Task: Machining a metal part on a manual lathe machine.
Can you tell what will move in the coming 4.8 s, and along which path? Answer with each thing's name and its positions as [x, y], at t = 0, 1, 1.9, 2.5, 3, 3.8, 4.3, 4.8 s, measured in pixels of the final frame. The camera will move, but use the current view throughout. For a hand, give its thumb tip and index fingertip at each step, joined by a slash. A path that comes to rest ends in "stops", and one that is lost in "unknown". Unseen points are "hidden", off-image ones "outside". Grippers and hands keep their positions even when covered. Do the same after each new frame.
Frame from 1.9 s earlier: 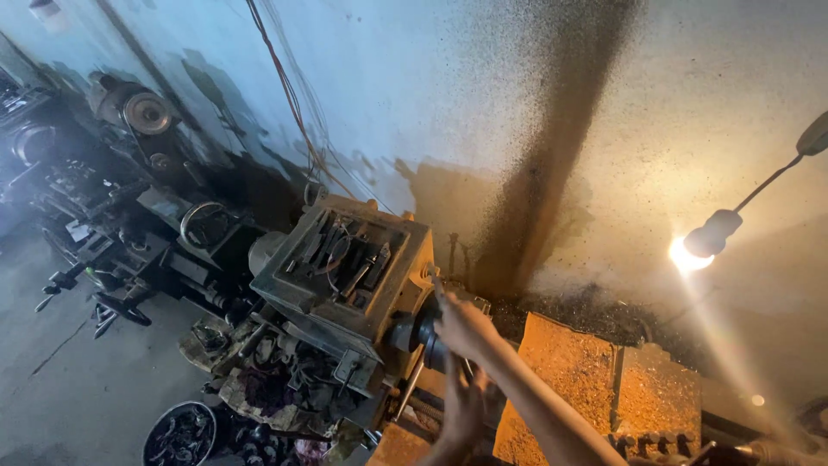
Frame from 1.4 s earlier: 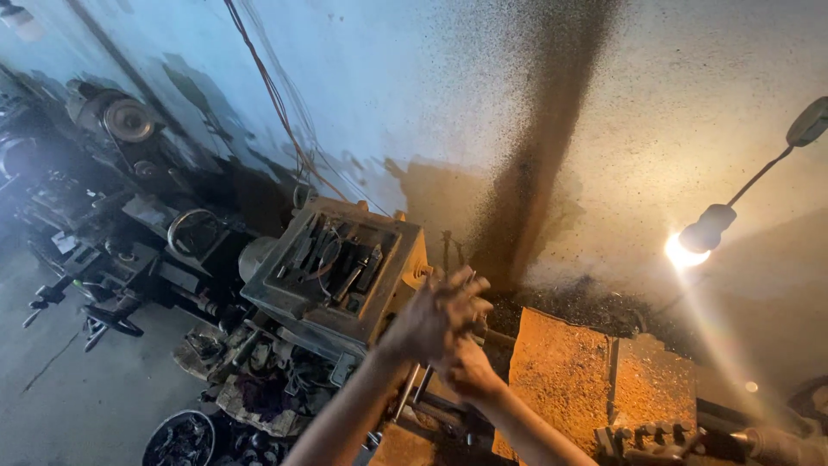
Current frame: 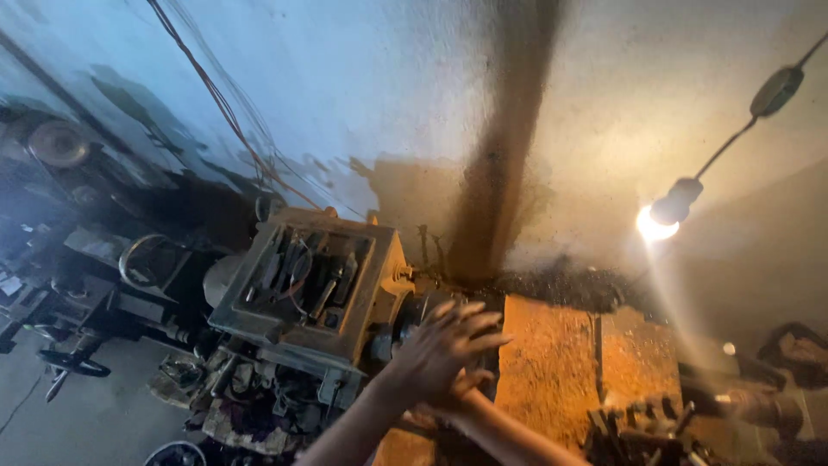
T-handle chuck key: [440, 347] [436, 333] [428, 289] [425, 286] [445, 293] [441, 282] [436, 306] [445, 282]
left hand: [479, 378]/[499, 339] [408, 369]/[407, 342] [437, 293]/[428, 273] [411, 264]/[418, 273] [477, 319]/[466, 314] [430, 308]/[414, 295] [457, 347]/[451, 319] [425, 254]/[411, 260]
right hand: [393, 360]/[387, 338] [460, 296]/[449, 309] [425, 253]/[427, 264] [439, 309]/[437, 283] [418, 283]/[415, 276] [465, 245]/[458, 252] [391, 289]/[395, 285] [467, 290]/[466, 274]

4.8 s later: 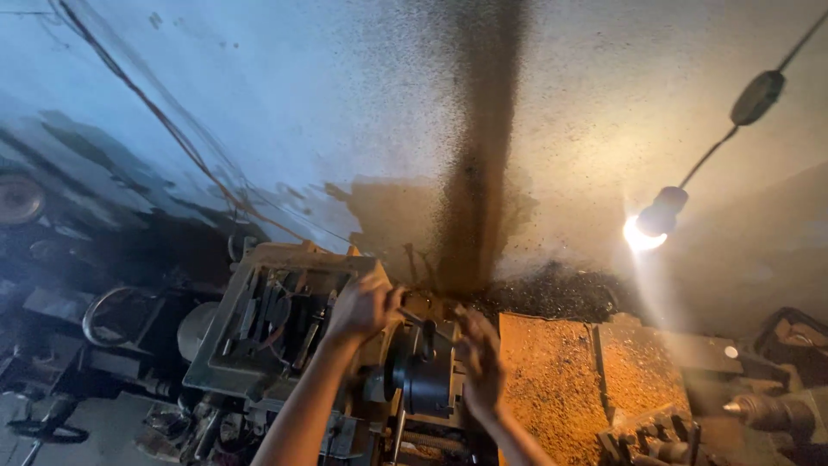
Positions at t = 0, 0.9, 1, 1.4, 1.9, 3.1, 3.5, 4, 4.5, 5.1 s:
T-handle chuck key: [428, 328] [427, 326] [424, 325] [413, 366] [415, 329] [419, 354] [426, 324] [426, 360] [429, 330] [440, 349]
left hand: [404, 296]/[390, 303] [427, 307]/[419, 297] [403, 326]/[395, 318] [443, 454]/[437, 426] [401, 365]/[396, 360] [425, 381]/[423, 381] [441, 312]/[430, 312] [466, 416]/[465, 411] [397, 393]/[401, 382] [302, 357]/[313, 347]
right hand: [453, 338]/[450, 319] [428, 359]/[423, 334] [451, 317]/[447, 298] [395, 356]/[393, 340] [424, 312]/[425, 294] [395, 379]/[390, 367] [431, 384]/[422, 363] [395, 344]/[393, 337] [418, 336]/[413, 324] [409, 391]/[395, 377]

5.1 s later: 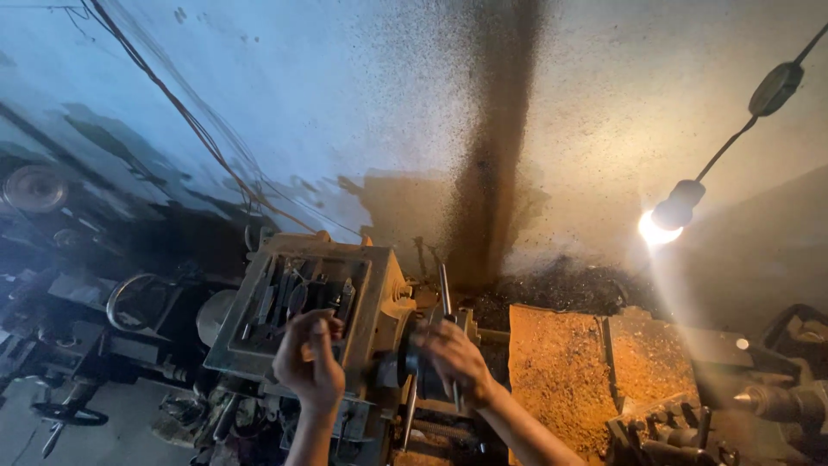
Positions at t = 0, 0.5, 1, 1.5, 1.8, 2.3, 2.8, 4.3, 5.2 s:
T-handle chuck key: [450, 324] [425, 341] [427, 310] [436, 304] [421, 332] [431, 316] [435, 300] [431, 323] [416, 321]
left hand: [320, 323]/[330, 314] [318, 347]/[331, 339] [305, 376]/[319, 368] [284, 396]/[301, 391] [299, 392]/[309, 382] [292, 412]/[302, 403] [307, 410]/[317, 405] [360, 424]/[372, 417] [373, 431]/[382, 422]
right hand: [419, 363]/[406, 348] [394, 323]/[389, 318] [423, 276]/[429, 281] [425, 320]/[426, 309] [401, 326]/[395, 313] [404, 297]/[399, 291] [454, 287]/[446, 274] [407, 310]/[416, 313] [405, 323]/[407, 312]

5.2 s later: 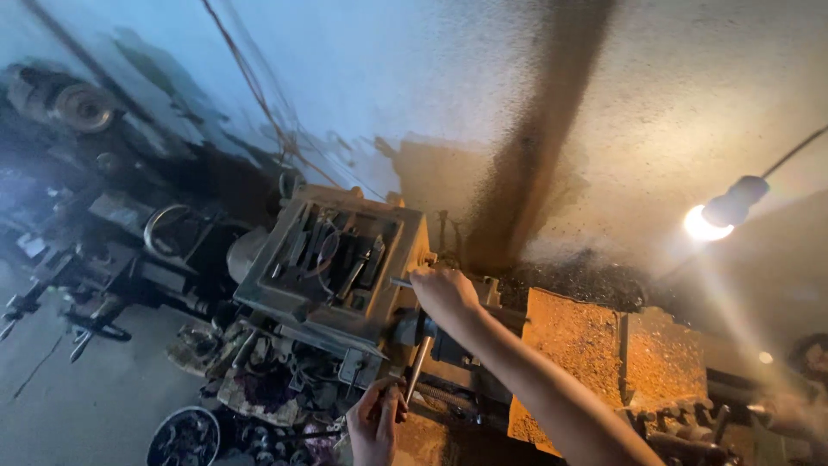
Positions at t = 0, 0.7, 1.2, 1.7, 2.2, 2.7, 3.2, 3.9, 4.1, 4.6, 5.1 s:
left hand: [390, 389]/[399, 383] outside outside outside outside outside outside outside outside outside outside
right hand: [431, 292]/[434, 282] [442, 307]/[441, 269] [472, 412]/[471, 385] outside outside outside outside outside outside outside outside

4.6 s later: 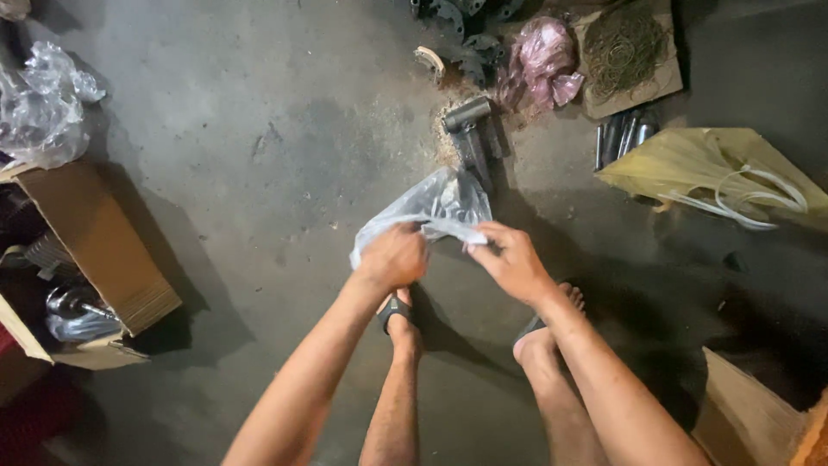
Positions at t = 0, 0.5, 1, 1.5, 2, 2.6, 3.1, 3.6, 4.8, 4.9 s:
white plastic bag of parts: [427, 215] [432, 214] [422, 224] [445, 234] stops
round metal drum with shaft: hidden hidden hidden [439, 323] outside hidden hidden hidden hidden hidden
left hand: [427, 250]/[415, 248] [428, 234]/[418, 212] [439, 231]/[443, 212] [408, 338]/[407, 313] outside unknown
right hand: [473, 246]/[469, 245] [474, 217]/[474, 192] [476, 235]/[473, 214] [513, 305]/[518, 278] unknown

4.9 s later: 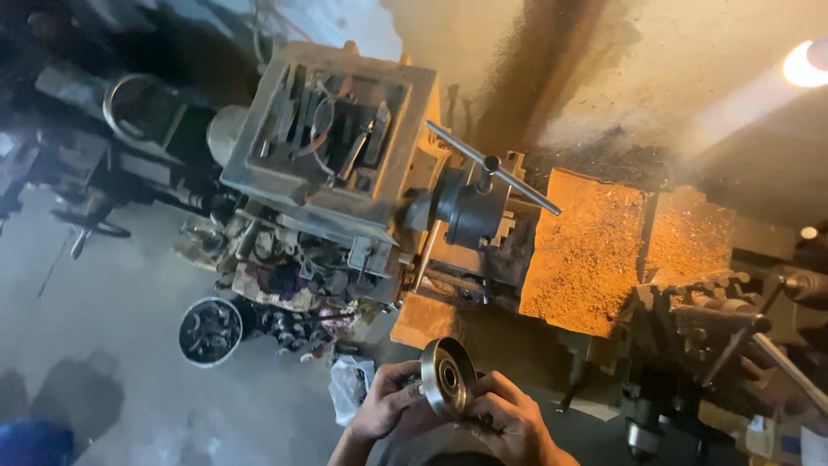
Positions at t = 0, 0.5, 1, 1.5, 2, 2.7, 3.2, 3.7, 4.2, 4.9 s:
T-handle chuck key: [492, 164] [492, 164] [492, 164] [485, 173] [489, 173] [515, 153] [505, 152] [486, 174] [468, 166] [483, 171]
round metal drum with shaft: [448, 377] [455, 362] [573, 302] [564, 226] [530, 206] [527, 211] [529, 207] [532, 202] stops
left hand: [427, 386]/[438, 375] [440, 361]/[454, 355] [530, 286]/[527, 288] [474, 141]/[456, 138] [495, 124]/[480, 108] [535, 138]/[534, 119] [557, 183]/[553, 164] [478, 157]/[436, 173] [494, 111]/[482, 111] [470, 154]/[428, 166]
right hand: [463, 424]/[470, 412] [456, 415]/[466, 402] [570, 319]/[568, 276] [574, 222]/[574, 212] [533, 193]/[535, 182] [524, 208]/[534, 190] [529, 210]/[533, 190] [527, 199]/[532, 179] [529, 196]/[539, 172] [514, 216]/[534, 178]

